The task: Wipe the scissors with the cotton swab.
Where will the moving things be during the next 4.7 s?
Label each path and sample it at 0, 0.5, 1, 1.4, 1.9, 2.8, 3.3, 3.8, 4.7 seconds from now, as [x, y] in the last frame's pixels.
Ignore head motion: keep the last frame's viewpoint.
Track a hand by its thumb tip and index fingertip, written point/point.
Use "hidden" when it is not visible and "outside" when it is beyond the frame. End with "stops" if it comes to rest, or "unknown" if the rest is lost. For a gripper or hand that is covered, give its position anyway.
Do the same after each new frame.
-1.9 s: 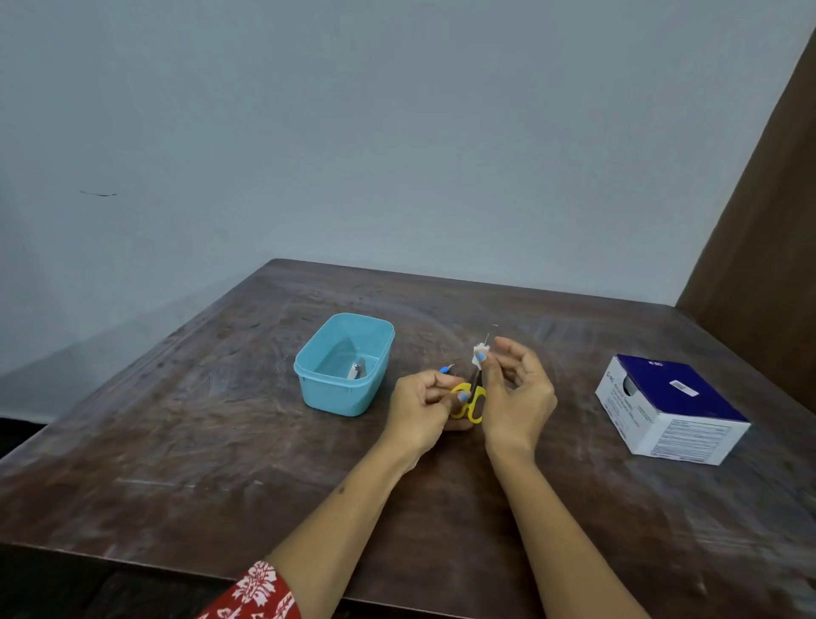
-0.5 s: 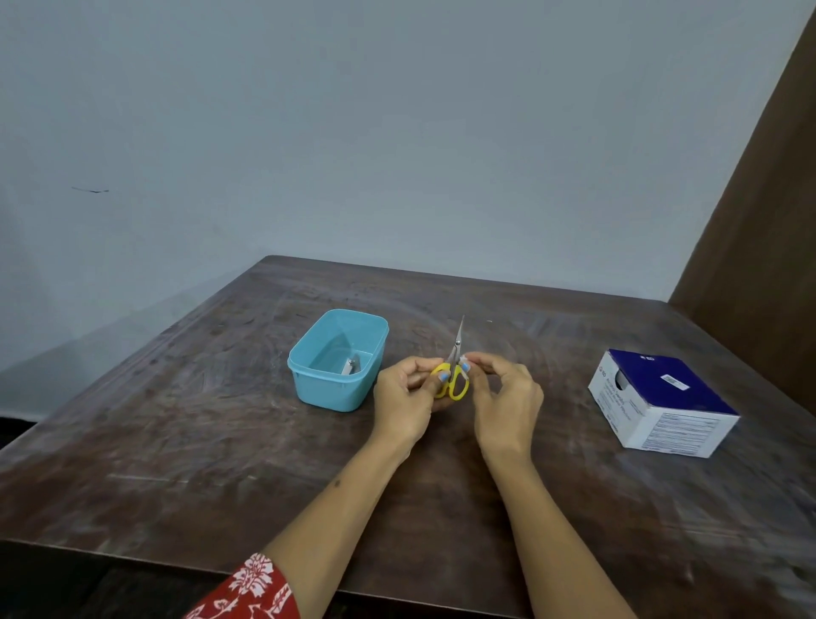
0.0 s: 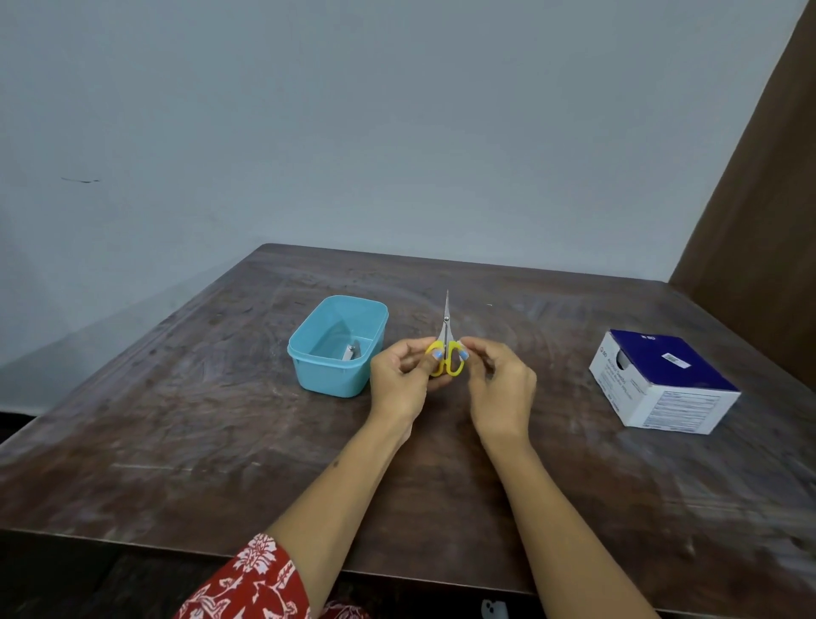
white cotton swab: [464, 352] [460, 362] [463, 350] [456, 353] [446, 358] [453, 355] [448, 360] [458, 346] [447, 361]
right hand: [472, 354]/[462, 338] [467, 362]/[458, 349] [468, 355]/[463, 342] [461, 354]/[454, 339] [448, 363]/[449, 355] [456, 359]/[453, 351] [450, 363]/[449, 357] [462, 354]/[458, 343] [451, 362]/[450, 355]

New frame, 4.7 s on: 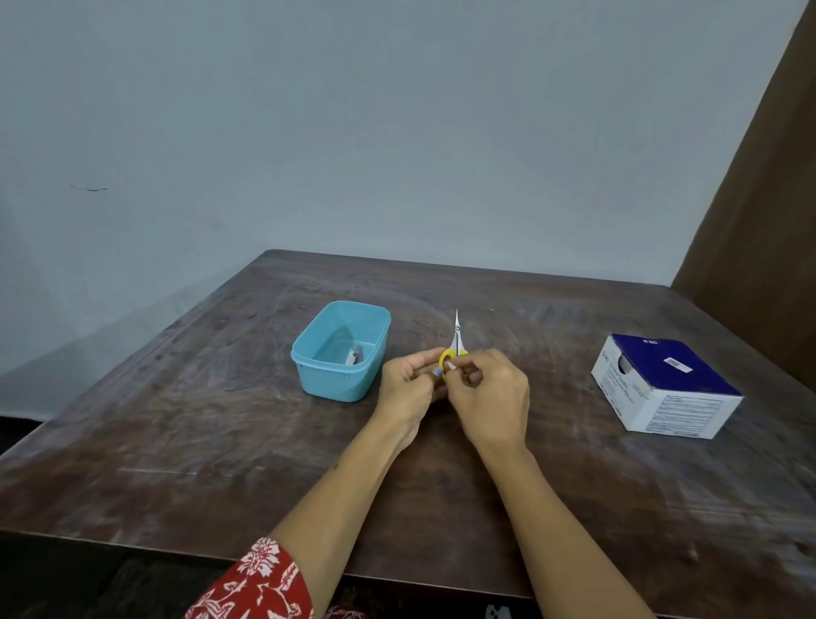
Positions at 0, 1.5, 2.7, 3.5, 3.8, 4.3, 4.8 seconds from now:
white cotton swab: [449, 365] [448, 366] hidden [470, 344] [466, 356] stops
right hand: [452, 366]/[451, 359] [450, 369]/[450, 361] [464, 361]/[458, 350] [480, 349]/[473, 339] [472, 354]/[469, 344] [464, 356]/[455, 346] [468, 357]/[461, 347]

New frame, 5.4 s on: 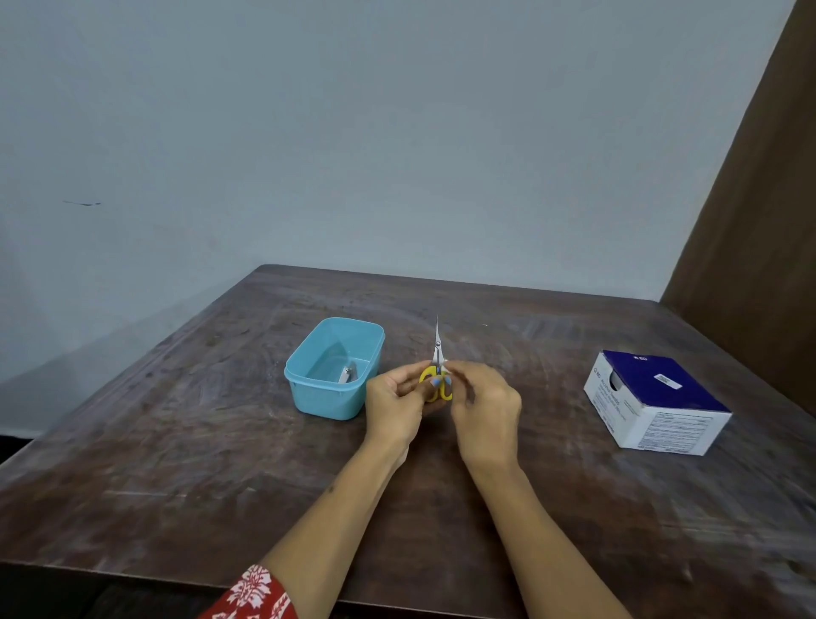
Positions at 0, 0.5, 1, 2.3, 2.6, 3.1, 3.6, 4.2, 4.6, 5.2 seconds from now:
small yellow-handled scissors: [437, 362] [433, 359] [443, 362] [444, 361] [441, 355] [454, 349] [437, 347] [447, 363] stops
left hand: [441, 381]/[442, 362] [436, 378]/[439, 362] [433, 375]/[442, 357] [437, 374]/[443, 364] [425, 367]/[434, 364] [436, 372]/[438, 361] [438, 370]/[440, 358] [444, 375]/[447, 363] stops
right hand: [457, 380]/[448, 364] [452, 382]/[448, 375] [448, 386]/[441, 377] [442, 395]/[438, 389] [433, 394]/[429, 378] [461, 371]/[462, 363] [458, 372]/[459, 366] [465, 380]/[449, 365] [457, 378]/[452, 366] [453, 383]/[451, 372]

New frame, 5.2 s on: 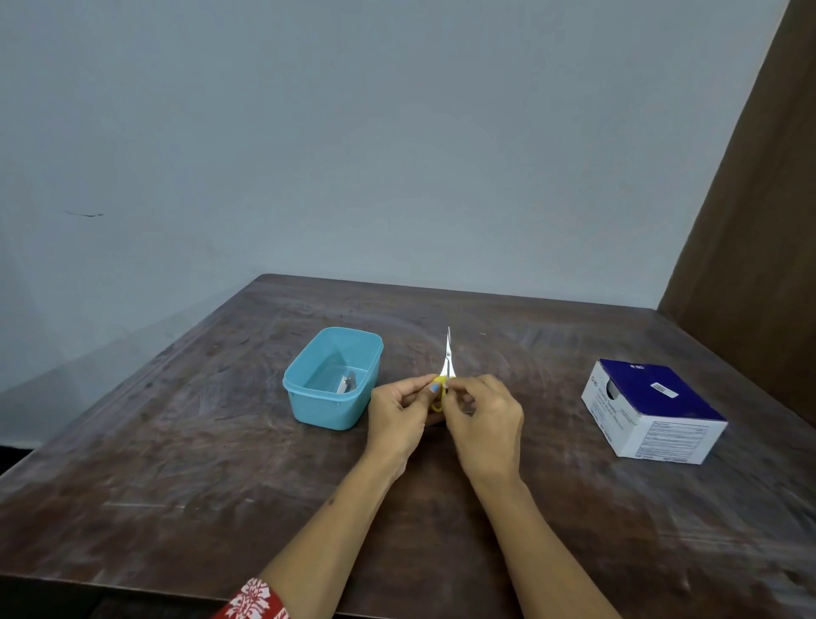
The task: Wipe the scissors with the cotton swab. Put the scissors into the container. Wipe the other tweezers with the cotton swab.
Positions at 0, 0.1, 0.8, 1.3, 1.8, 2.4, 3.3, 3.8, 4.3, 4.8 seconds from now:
small yellow-handled scissors: [446, 371] [454, 377] [470, 394] [379, 327] hidden hidden hidden hidden hidden hidden
white cotton swab: hidden [454, 374] [479, 362] [481, 371] [472, 373] [477, 371] [500, 372] [487, 367] [474, 364] [455, 373]
metal tweezers: [453, 418] [453, 418] [453, 418] [453, 418] [453, 418] [453, 418] [453, 418] [449, 392] [445, 366] [440, 363]
left hand: [440, 388]/[447, 375] [447, 391]/[454, 382] [450, 402]/[459, 392] [355, 328]/[370, 334] [329, 373]/[322, 360] [327, 366]/[337, 358] [421, 408]/[434, 367] [431, 408]/[447, 396] [433, 386]/[437, 361] [429, 387]/[431, 368]
right hand: [450, 391]/[448, 381] [461, 385]/[457, 372] [488, 372]/[481, 357] [488, 379]/[485, 363] [481, 380]/[476, 367] [485, 379]/[482, 364] [509, 377]/[514, 361] [494, 364]/[496, 368] [480, 358]/[476, 361] [460, 374]/[458, 364]

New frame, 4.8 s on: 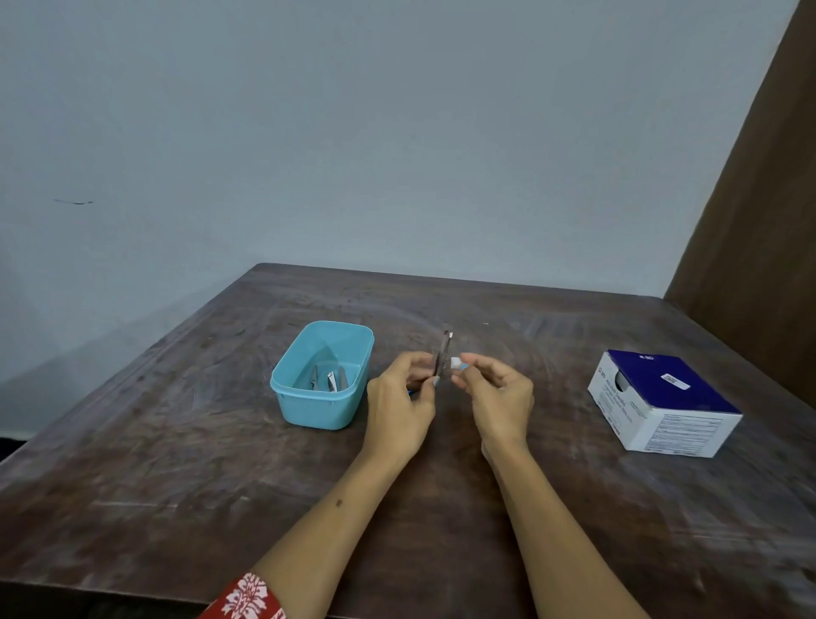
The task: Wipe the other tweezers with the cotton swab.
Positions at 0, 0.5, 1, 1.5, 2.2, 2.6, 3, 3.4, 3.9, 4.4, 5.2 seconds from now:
white cotton swab: [458, 365] [450, 371] [453, 375] [442, 366] [447, 352] [455, 350] [446, 358] [447, 356] stops
left hand: [431, 380]/[434, 359] [429, 379]/[436, 374] [439, 390]/[438, 368] [433, 382]/[434, 369] [437, 386]/[441, 375] [443, 391]/[447, 380] [437, 389]/[446, 375] [440, 389]/[449, 379] [441, 385]/[450, 372] [440, 389]/[447, 378] [440, 391]/[447, 380]
right hand: [463, 365]/[461, 355] [452, 378]/[460, 350] [454, 376]/[485, 350] [458, 365]/[475, 340] [443, 357]/[442, 354] [449, 353]/[448, 355] [436, 365]/[444, 358] [438, 367]/[441, 365] [438, 364]/[441, 362] [444, 359]/[447, 358] [441, 358]/[443, 364]

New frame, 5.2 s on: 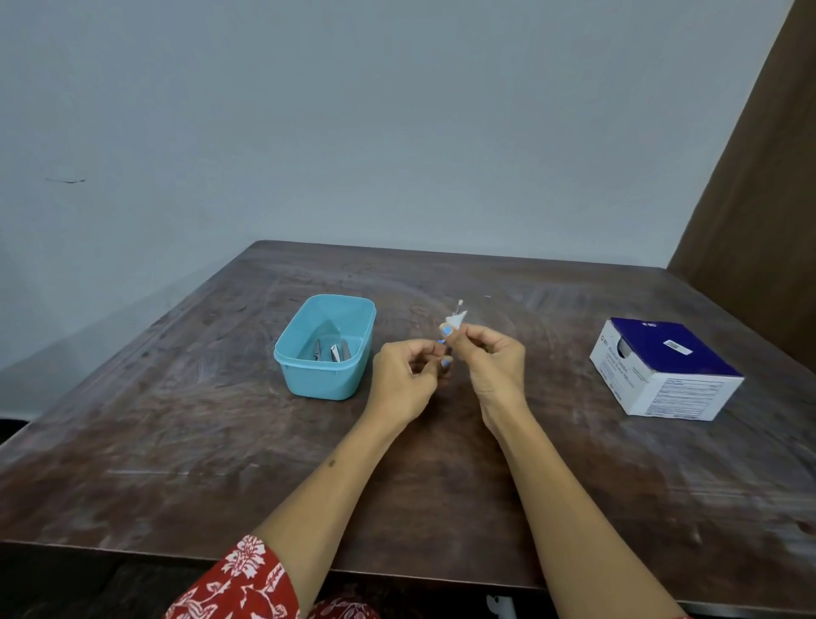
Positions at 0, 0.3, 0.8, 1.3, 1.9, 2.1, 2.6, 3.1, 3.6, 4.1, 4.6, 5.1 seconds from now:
white cotton swab: [454, 322] [462, 317] [446, 329] [453, 323] [456, 318] [449, 326] [446, 322] [449, 327] [433, 331] [431, 329] [434, 330] [434, 336]
metal tweezers: [453, 327] [458, 336] [446, 329] [451, 331] [452, 332] [449, 327] [446, 325] [450, 315] [437, 337] stops
left hand: [443, 361]/[449, 350] [446, 365]/[450, 358] [438, 361]/[450, 351] [442, 363]/[450, 353] [445, 364]/[453, 356] [440, 360]/[451, 345] [438, 355]/[440, 347] [434, 336]/[433, 312] [425, 324]/[428, 316] [423, 324]/[426, 317] [428, 326]/[431, 315] [427, 330]/[432, 319]
right hand: [443, 328]/[445, 334] [451, 324]/[453, 327] [435, 337]/[435, 343] [442, 328]/[446, 332] [443, 324]/[447, 326] [435, 334]/[439, 335] [450, 325]/[445, 319] [455, 336]/[452, 325] [441, 349]/[440, 347] [445, 351]/[440, 336] [439, 351]/[450, 319] [437, 355]/[454, 323]

